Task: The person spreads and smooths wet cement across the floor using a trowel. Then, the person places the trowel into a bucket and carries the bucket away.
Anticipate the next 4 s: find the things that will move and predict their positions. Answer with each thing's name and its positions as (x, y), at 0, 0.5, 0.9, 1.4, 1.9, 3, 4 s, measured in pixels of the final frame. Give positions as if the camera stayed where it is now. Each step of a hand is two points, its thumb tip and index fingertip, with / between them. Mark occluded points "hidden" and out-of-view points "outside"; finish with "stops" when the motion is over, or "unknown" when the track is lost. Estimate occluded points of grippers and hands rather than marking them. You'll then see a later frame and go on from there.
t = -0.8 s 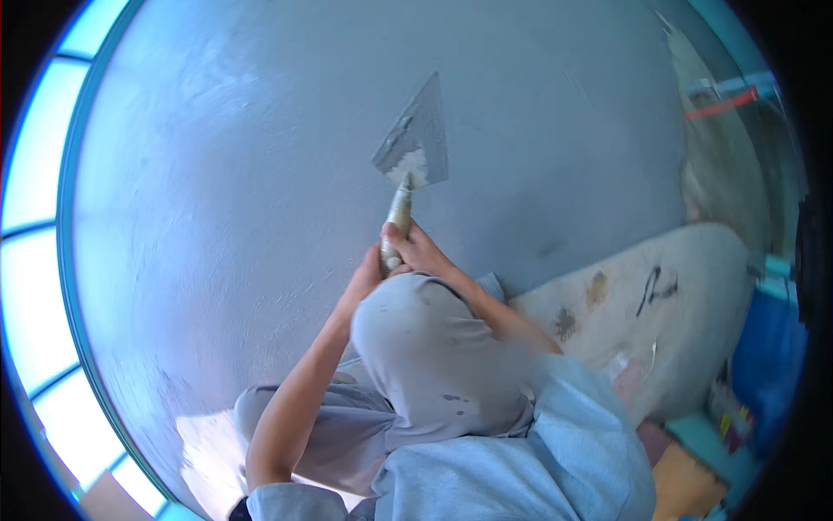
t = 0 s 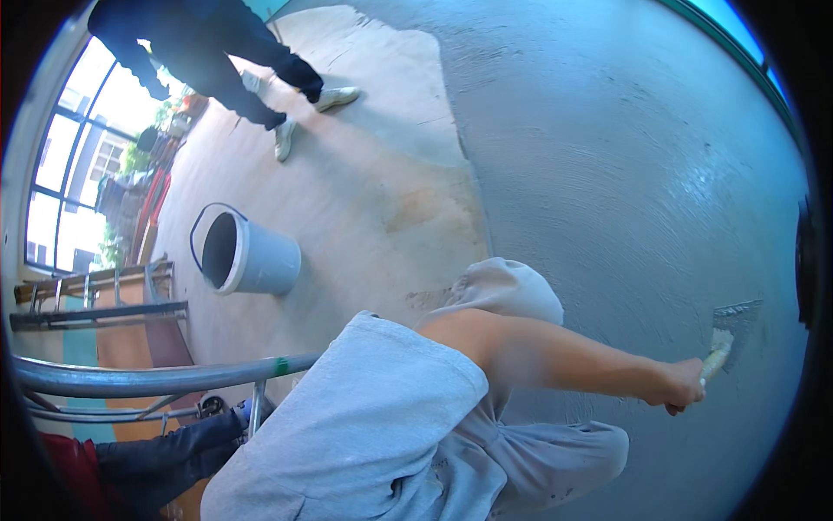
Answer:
pointed metal trowel with pale handle: (722, 339) (715, 198) (442, 114) (217, 257) (223, 258) (242, 257) (241, 260)
yellow-handled paintbrush: hidden hidden (639, 362) (268, 178) (211, 229) hidden hidden
left hand: (699, 394)/(694, 388) (705, 279)/(702, 280) (465, 158)/(471, 163) (237, 251)/(247, 254) (230, 248)/(242, 256) (253, 279)/(259, 285) (210, 276)/(209, 276)
right hand: (585, 437)/(582, 438) (582, 454)/(583, 460) (650, 382)/(657, 385) (281, 159)/(289, 154) (217, 216)/(217, 214) (229, 199)/(227, 199) outside

